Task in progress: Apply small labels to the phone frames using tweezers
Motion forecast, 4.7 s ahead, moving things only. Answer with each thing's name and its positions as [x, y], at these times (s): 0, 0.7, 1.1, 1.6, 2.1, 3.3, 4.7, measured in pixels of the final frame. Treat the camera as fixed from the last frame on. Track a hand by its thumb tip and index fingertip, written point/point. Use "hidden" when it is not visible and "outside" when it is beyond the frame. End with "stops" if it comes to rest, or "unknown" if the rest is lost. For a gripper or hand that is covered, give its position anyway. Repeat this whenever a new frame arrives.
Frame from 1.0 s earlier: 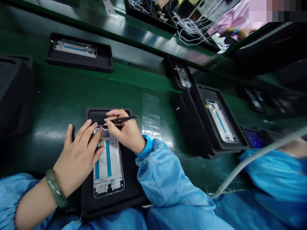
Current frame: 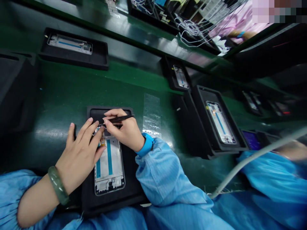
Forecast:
black tweezers: [118, 119] [114, 117] [126, 112] [140, 88] hidden outside [191, 151]
black foam tray with phone frame: [113, 160] [113, 160] [115, 161] [121, 122] [136, 54] stops
black foam tray with phone frame: [177, 75] [177, 75] [177, 75] [177, 75] [176, 67] [116, 161] [104, 163]
left hand: [103, 144]/[104, 128] [103, 144]/[103, 128] [103, 144]/[104, 129] [102, 144]/[107, 125] [100, 146]/[103, 130] [91, 138]/[91, 117] [155, 160]/[157, 142]
right hand: [105, 121]/[103, 116] [105, 119]/[102, 114] [118, 112]/[112, 111] [138, 88]/[137, 87] [163, 74]/[166, 70] [98, 219]/[102, 214] [184, 142]/[176, 136]

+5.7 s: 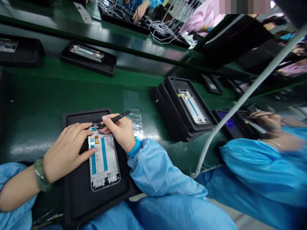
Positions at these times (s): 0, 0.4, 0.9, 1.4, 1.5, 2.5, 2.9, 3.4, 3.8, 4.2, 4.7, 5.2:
black tweezers: [114, 119] [114, 119] [110, 133] [123, 115] [119, 113] [110, 117] [109, 118] [109, 118] [110, 116] [110, 117] [109, 118] [112, 115]
left hand: [97, 149]/[94, 133] [96, 148]/[94, 133] [95, 147]/[94, 132] [96, 147]/[96, 130] stops
right hand: [102, 116]/[103, 119] [101, 117]/[102, 119] [98, 130]/[96, 129] [106, 115]/[106, 114] [103, 112]/[105, 110] [98, 118]/[98, 114] [99, 118]/[97, 114] [99, 118]/[97, 114] [99, 117]/[98, 112] [98, 118]/[98, 113] [97, 118]/[96, 113] [101, 116]/[100, 112]

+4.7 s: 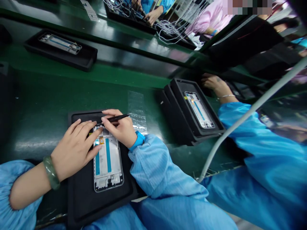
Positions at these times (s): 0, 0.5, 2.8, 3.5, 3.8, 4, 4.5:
black tweezers: [114, 119] [117, 117] [165, 144] [160, 144] [161, 143] [173, 141] [145, 133]
small white label: hidden hidden hidden [141, 148] [144, 146] [150, 144] [117, 141]
right hand: [103, 119]/[101, 113] [106, 117]/[106, 113] [155, 139]/[156, 140] [151, 141]/[151, 142] [152, 139]/[152, 139] [161, 135]/[159, 135] [134, 132]/[131, 127]

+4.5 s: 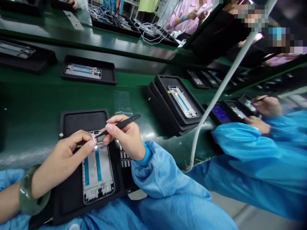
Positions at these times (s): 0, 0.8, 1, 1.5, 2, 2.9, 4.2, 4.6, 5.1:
black tweezers: [119, 126] [102, 118] [102, 118] [101, 119] [100, 125] [102, 117] [98, 121] [98, 121] [94, 121]
small white label: [94, 137] [87, 132] [88, 132] [87, 131] [86, 131] hidden hidden hidden hidden
left hand: [96, 142]/[94, 147] [84, 154]/[84, 138] [84, 153]/[85, 137] [84, 154]/[85, 137] [83, 151]/[88, 136] [85, 151]/[87, 133] [84, 149]/[86, 132] stops
right hand: [106, 125]/[107, 122] [89, 121]/[93, 118] [89, 122]/[92, 119] [89, 123]/[90, 120] [87, 129]/[86, 125] [89, 119]/[91, 114] [86, 124]/[85, 118] [88, 124]/[85, 118] [87, 123]/[83, 119]

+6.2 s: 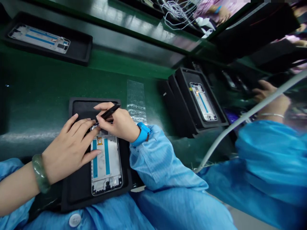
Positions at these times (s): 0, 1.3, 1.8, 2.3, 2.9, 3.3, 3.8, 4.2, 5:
black tweezers: [108, 113] [160, 60] [172, 79] [162, 139] [159, 140] [160, 137] [160, 137] [161, 137] [164, 135]
black foam tray with phone frame: [97, 153] [123, 56] [137, 63] stops
black foam tray with phone frame: hidden hidden hidden [85, 145] [105, 153] stops
right hand: [98, 117]/[95, 109] [158, 66]/[156, 67] [179, 66]/[166, 78] [153, 136]/[153, 135] [150, 138]/[150, 136] [150, 136]/[150, 136] [150, 136]/[150, 135] [150, 135]/[151, 136] [156, 132]/[155, 133]

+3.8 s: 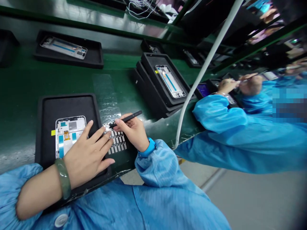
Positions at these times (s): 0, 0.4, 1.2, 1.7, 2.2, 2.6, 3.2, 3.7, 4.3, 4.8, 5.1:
black tweezers: [126, 119] [126, 119] [130, 117] [141, 121] [141, 122] [137, 118] [124, 109] [81, 98] [78, 101] [77, 102] [79, 103]
small white label: [107, 128] [107, 128] [107, 128] [114, 129] [114, 131] [113, 128] [97, 123] [68, 117] [70, 121] stops
left hand: [115, 156]/[116, 140] [115, 158]/[115, 141] [115, 134]/[112, 121] [114, 131]/[114, 132] [114, 130]/[113, 133] [113, 128]/[120, 116] [99, 126]/[96, 132] [61, 143]/[61, 125] [62, 142]/[62, 125] [61, 142]/[62, 125] [60, 139]/[68, 122]
right hand: [115, 120]/[119, 121] [114, 119]/[118, 121] [120, 115]/[123, 117] [134, 116]/[135, 118] [130, 120]/[132, 120] [132, 114]/[132, 112] [108, 111]/[107, 104] [64, 100]/[71, 99] [61, 104]/[69, 104] [61, 105]/[69, 104] [64, 108]/[67, 106]

